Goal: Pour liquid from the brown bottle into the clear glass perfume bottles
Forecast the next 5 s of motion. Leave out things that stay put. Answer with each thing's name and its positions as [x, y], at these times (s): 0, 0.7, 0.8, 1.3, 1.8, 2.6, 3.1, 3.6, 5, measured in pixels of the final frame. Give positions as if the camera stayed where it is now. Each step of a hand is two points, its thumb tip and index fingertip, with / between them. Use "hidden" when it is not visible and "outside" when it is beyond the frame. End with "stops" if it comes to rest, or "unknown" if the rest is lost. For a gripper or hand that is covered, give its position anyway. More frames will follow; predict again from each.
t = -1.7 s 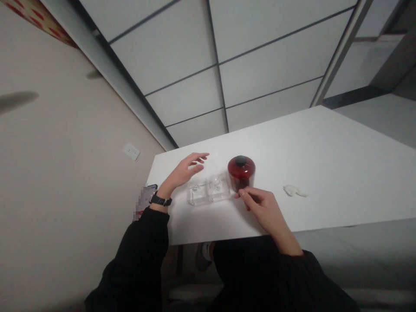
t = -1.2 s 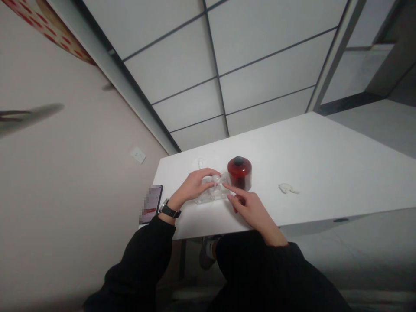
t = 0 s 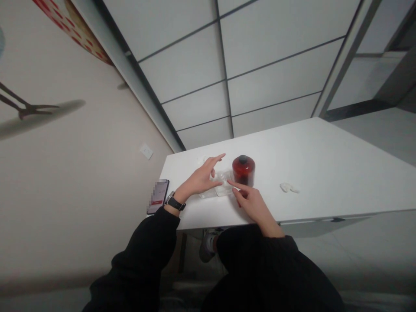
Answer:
white spray pump with tube: [221, 178] [222, 179] [222, 178] [216, 164] [207, 151] hidden hidden hidden hidden
reddish-brown bottle: [244, 171] [244, 171] [244, 171] [244, 171] [244, 171] [244, 171] [249, 177] [249, 176] [259, 174]
small black bottle cap: [243, 159] [243, 159] [243, 159] [243, 159] [243, 159] [243, 159] [246, 161] [250, 164] [246, 157]
left hand: [226, 185]/[227, 155] [227, 190]/[234, 161] [226, 186]/[234, 161] [219, 166]/[221, 150] [211, 149]/[208, 141] [236, 157]/[244, 147] [254, 167]/[259, 167] [248, 174]/[243, 167] [246, 162]/[249, 162]
right hand: [232, 189]/[227, 182] [233, 189]/[227, 182] [233, 189]/[227, 181] [233, 191]/[227, 181] [233, 191]/[226, 182] [256, 177]/[265, 165] [241, 183]/[256, 163] [241, 183]/[255, 163] [251, 178]/[268, 158]

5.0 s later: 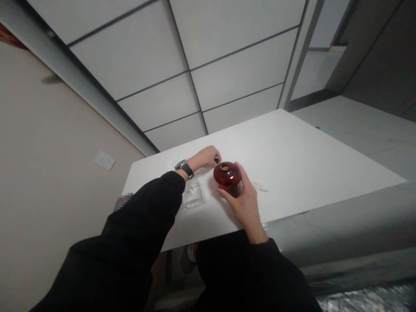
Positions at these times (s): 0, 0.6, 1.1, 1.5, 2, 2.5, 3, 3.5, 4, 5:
reddish-brown bottle: [228, 179] [227, 192] [207, 214] [206, 215] [208, 213] [201, 213] [199, 214] stops
clear square glass perfume bottle: [173, 203] [173, 203] [171, 206] [170, 217] [159, 227] [145, 227] [145, 225] [147, 221] [147, 220] [145, 217]
left hand: [216, 165]/[220, 164] [173, 186]/[168, 166] [177, 215]/[166, 198] [176, 228]/[164, 209] [168, 240]/[154, 215] [155, 238]/[146, 205] [154, 237]/[151, 198] [153, 235]/[152, 195] [152, 234]/[155, 195] [152, 233]/[156, 192]
right hand: [218, 187]/[234, 162] [215, 208]/[224, 179] [187, 243]/[194, 202] [184, 242]/[191, 203] [188, 239]/[197, 205] [181, 245]/[185, 203] [181, 247]/[183, 205] stops

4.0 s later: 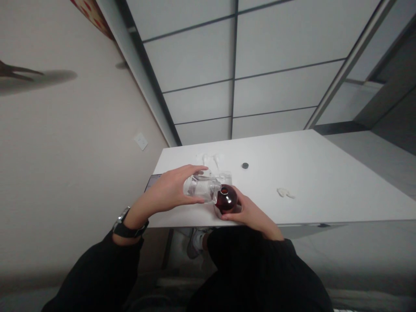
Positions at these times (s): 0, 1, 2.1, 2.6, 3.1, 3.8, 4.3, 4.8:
left hand: [204, 199]/[208, 171] [205, 198]/[210, 168] [205, 196]/[211, 166] [206, 194]/[212, 166] [204, 193]/[212, 166] stops

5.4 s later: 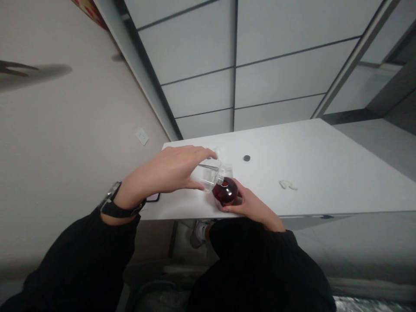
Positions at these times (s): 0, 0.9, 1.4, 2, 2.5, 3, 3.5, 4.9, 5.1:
reddish-brown bottle: [225, 192] [226, 191] [225, 192] [226, 192] [226, 193] [227, 192] [231, 195] [236, 198] [236, 198]
clear square glass perfume bottle: [207, 174] [210, 175] [213, 175] [216, 176] [221, 179] [225, 180] hidden hidden hidden
left hand: [204, 183]/[215, 158] [205, 183]/[217, 160] [207, 184]/[219, 162] [210, 184]/[220, 167] [214, 179]/[224, 170] [222, 176]/[226, 174] [231, 174]/[230, 178] [237, 177]/[236, 178] [237, 178]/[236, 179]

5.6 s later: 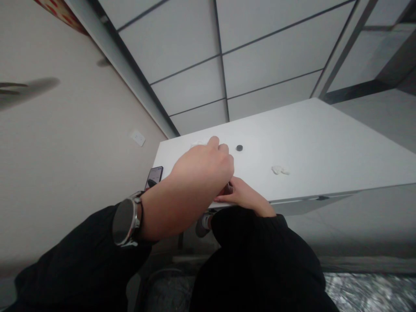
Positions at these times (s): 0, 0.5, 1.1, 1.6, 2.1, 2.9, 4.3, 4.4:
reddish-brown bottle: [228, 189] [217, 184] [219, 184] [238, 175] [241, 167] [245, 166] [213, 176] [213, 176]
clear square glass perfume bottle: hidden [204, 172] [190, 171] [193, 172] [189, 171] [189, 171] hidden hidden
clear square glass perfume bottle: [216, 166] [216, 166] [216, 166] [216, 166] [216, 166] [218, 170] [193, 166] [193, 165]
left hand: [217, 170]/[217, 171] [196, 177]/[207, 159] [187, 174]/[180, 161] [190, 175]/[183, 163] [211, 183]/[192, 160] [225, 174]/[208, 162] [191, 174]/[186, 149] [190, 173]/[186, 149]
right hand: [213, 200]/[212, 178] [213, 201]/[210, 172] [213, 202]/[212, 175] [228, 185]/[238, 167] [229, 172]/[244, 156] [234, 170]/[247, 155] [212, 188]/[214, 166] [212, 188]/[214, 165]

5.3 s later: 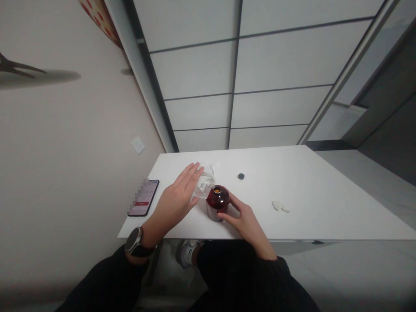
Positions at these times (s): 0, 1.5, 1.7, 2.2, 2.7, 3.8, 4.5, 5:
left hand: [195, 192]/[205, 169] [191, 189]/[207, 169] [190, 189]/[207, 169] [188, 188]/[207, 169] [187, 187]/[207, 169] [190, 183]/[210, 168] [196, 182]/[213, 170] [200, 182]/[215, 170]

